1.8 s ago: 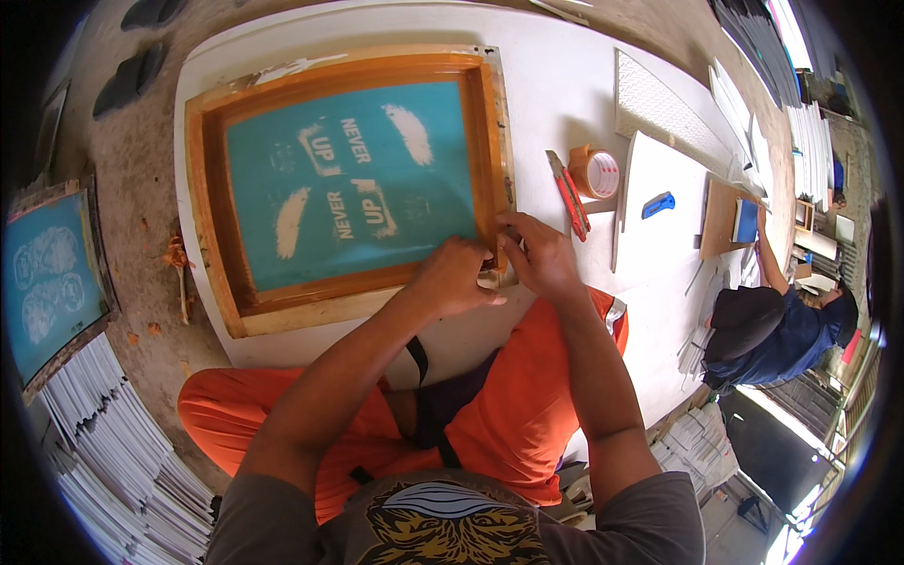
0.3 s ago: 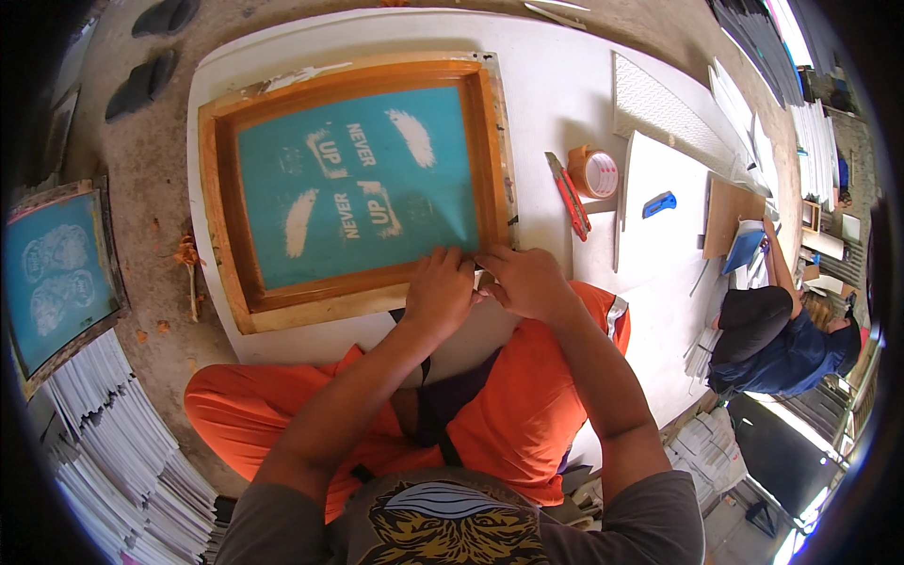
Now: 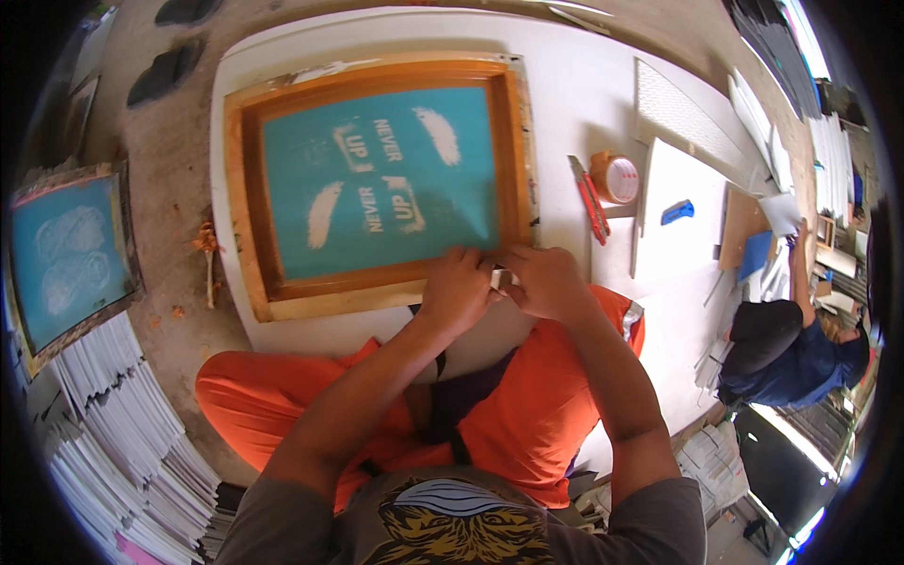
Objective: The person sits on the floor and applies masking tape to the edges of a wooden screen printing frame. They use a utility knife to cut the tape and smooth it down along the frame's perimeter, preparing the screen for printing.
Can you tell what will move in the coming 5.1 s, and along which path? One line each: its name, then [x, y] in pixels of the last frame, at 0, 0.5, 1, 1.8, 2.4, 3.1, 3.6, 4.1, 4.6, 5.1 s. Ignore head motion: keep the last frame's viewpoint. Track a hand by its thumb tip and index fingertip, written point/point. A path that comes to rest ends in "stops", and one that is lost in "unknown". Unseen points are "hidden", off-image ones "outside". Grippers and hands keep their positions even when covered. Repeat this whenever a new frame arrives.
left hand: [496, 296]/[486, 265] [301, 252]/[271, 229] [253, 279]/[248, 278] [254, 231]/[252, 249] [255, 229]/[253, 249] [255, 228]/[254, 248] [255, 227]/[254, 249] [256, 229]/[253, 249] [276, 248]/[248, 243] [275, 248]/[249, 243]
right hand: [507, 288]/[496, 260] [510, 279]/[504, 261] [443, 284]/[437, 271] [348, 294]/[352, 289] [316, 295]/[323, 289] [311, 294]/[305, 278] [317, 286]/[301, 269] [308, 293]/[294, 269] [297, 321]/[292, 291] [311, 317]/[299, 282]

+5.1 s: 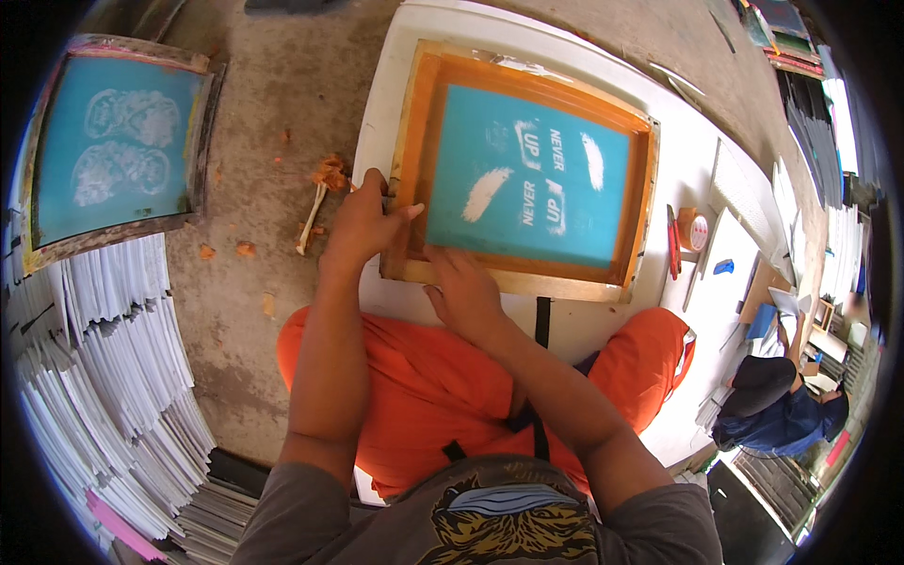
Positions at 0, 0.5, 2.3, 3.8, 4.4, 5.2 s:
left hand: [420, 210]/[383, 196] [417, 209]/[381, 197] [414, 209]/[377, 198] [611, 319]/[601, 284] [541, 304]/[545, 269] [517, 290]/[515, 256]
right hand: [431, 289]/[429, 251] [510, 278]/[512, 263] [577, 270]/[578, 270] [616, 236]/[619, 232] [591, 267]/[590, 265] [528, 248]/[529, 243]

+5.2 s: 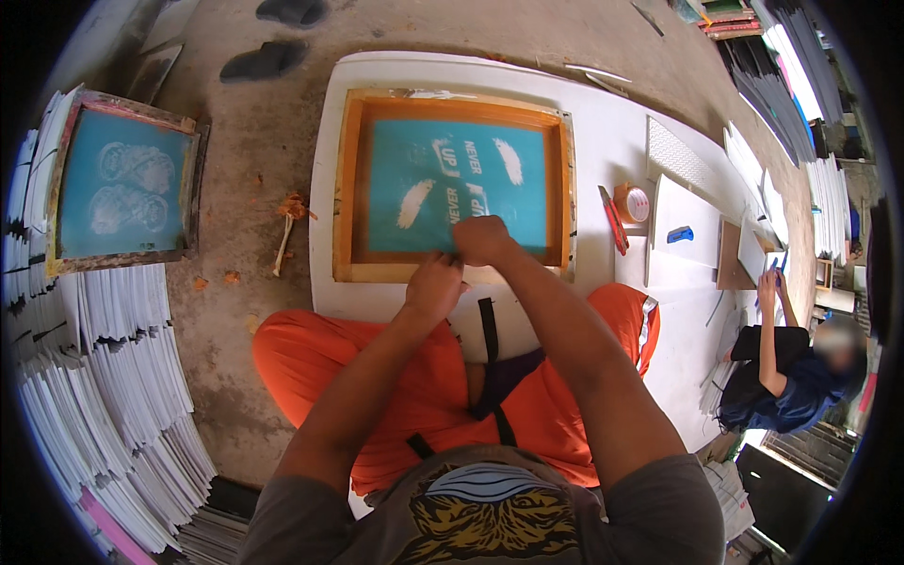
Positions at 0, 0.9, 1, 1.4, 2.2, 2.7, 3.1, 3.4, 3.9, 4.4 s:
left hand: [464, 289]/[457, 258] [350, 229]/[341, 248] [347, 227]/[339, 246] [344, 226]/[339, 245] [346, 223]/[339, 244] [361, 229]/[339, 250] [359, 230]/[341, 247] [360, 230]/[339, 249] [356, 227]/[331, 236] [523, 296]/[508, 262]
right hand: [469, 250]/[471, 247] [487, 256]/[488, 255] [480, 248]/[481, 246] [440, 255]/[446, 252] [361, 264]/[372, 263] [368, 271]/[372, 257] [390, 232]/[412, 261] [414, 231]/[443, 261] [535, 216]/[545, 242] [563, 219]/[560, 235]

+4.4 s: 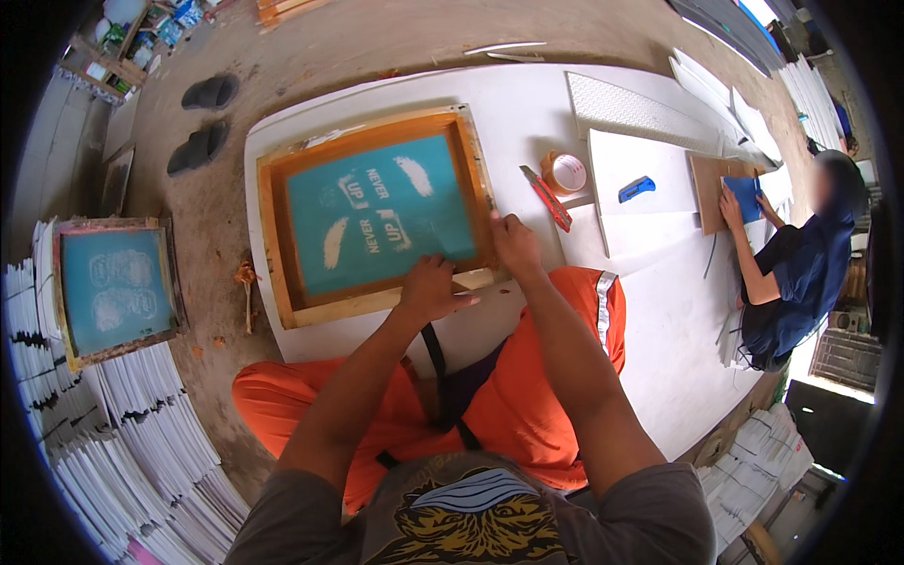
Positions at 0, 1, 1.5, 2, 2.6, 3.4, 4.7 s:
roll of brown tape: [564, 172] [564, 172] [564, 172] [564, 172] [564, 172] [558, 169] [477, 343]
left hand: [473, 301]/[452, 270] [487, 286]/[479, 264] [478, 293]/[464, 262] [420, 308]/[404, 279] [352, 318]/[329, 289] [349, 320]/[329, 300] [439, 345]/[422, 313]
right hand: [493, 212]/[502, 228] [480, 213]/[500, 230] [485, 213]/[499, 226] [449, 262]/[457, 264] [447, 266]/[464, 266] [546, 186]/[554, 175] [504, 348]/[499, 334]

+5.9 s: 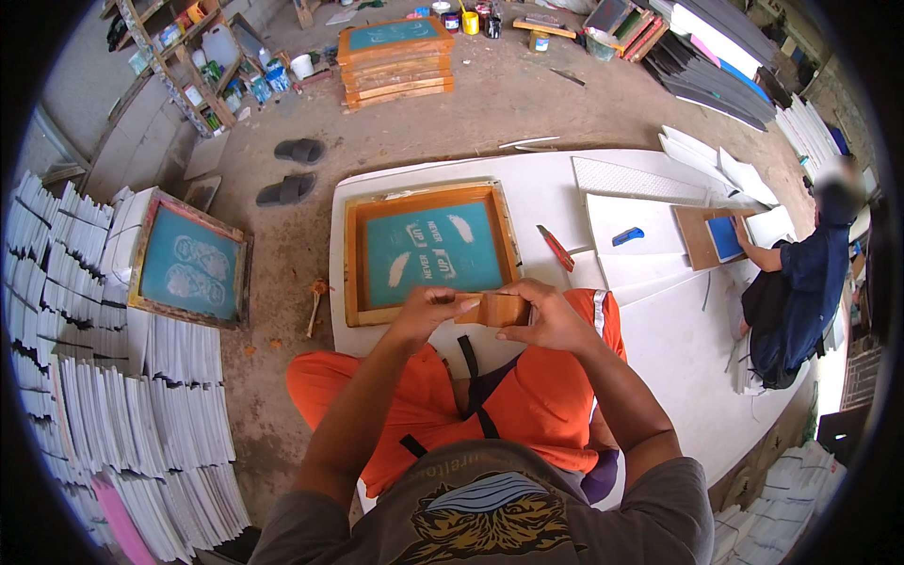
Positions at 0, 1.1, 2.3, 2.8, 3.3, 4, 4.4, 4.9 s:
roll of brown tape: [506, 309] [525, 336] [554, 281] [557, 285] [557, 281] [541, 281] [533, 270] [538, 291]
left hand: [471, 303]/[468, 302] [393, 345]/[394, 353] [387, 303]/[386, 310] [389, 307]/[387, 312] [379, 306]/[376, 313] [364, 308]/[361, 315] [361, 301]/[359, 307] [366, 309]/[362, 317]
right hand: [500, 338]/[497, 295] [510, 358]/[503, 322] [540, 299]/[541, 273] [542, 291]/[546, 277] [545, 278]/[554, 275] [532, 276]/[539, 281] [529, 265]/[533, 267] [531, 287]/[539, 289]

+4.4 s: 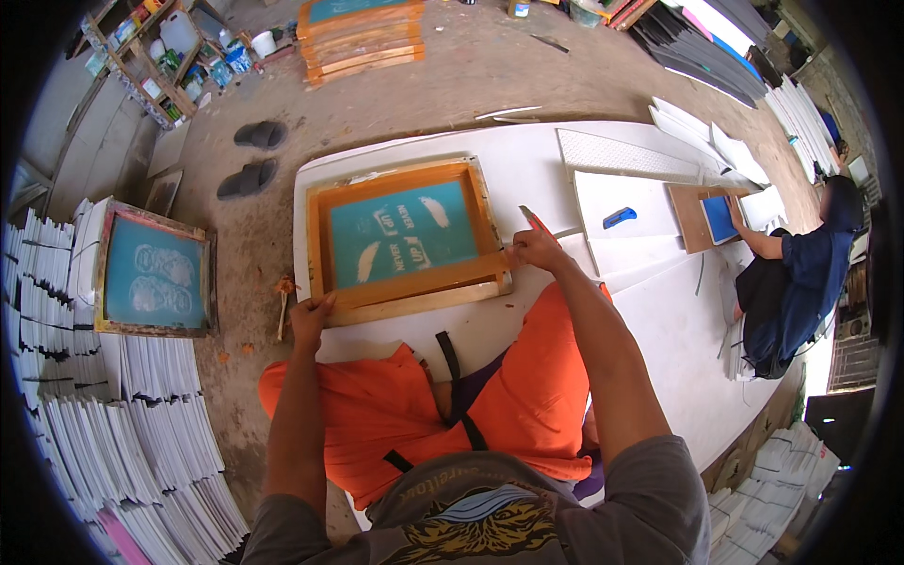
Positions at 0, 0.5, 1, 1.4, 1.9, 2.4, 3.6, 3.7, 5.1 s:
roll of brown tape: [517, 256] [523, 279] [506, 299] [525, 277] [543, 266] [543, 260] stops
left hand: [331, 297]/[329, 303] [337, 306]/[334, 315] [313, 305]/[314, 311] [327, 313]/[326, 318] [341, 318]/[338, 323] [344, 314]/[342, 323] [342, 311]/[339, 323] stops
right hand: [511, 249]/[517, 250] [515, 274]/[524, 275] [502, 295]/[505, 295] [513, 273]/[522, 272] [525, 265]/[534, 261] [519, 261]/[533, 256] [520, 255]/[531, 252] stops

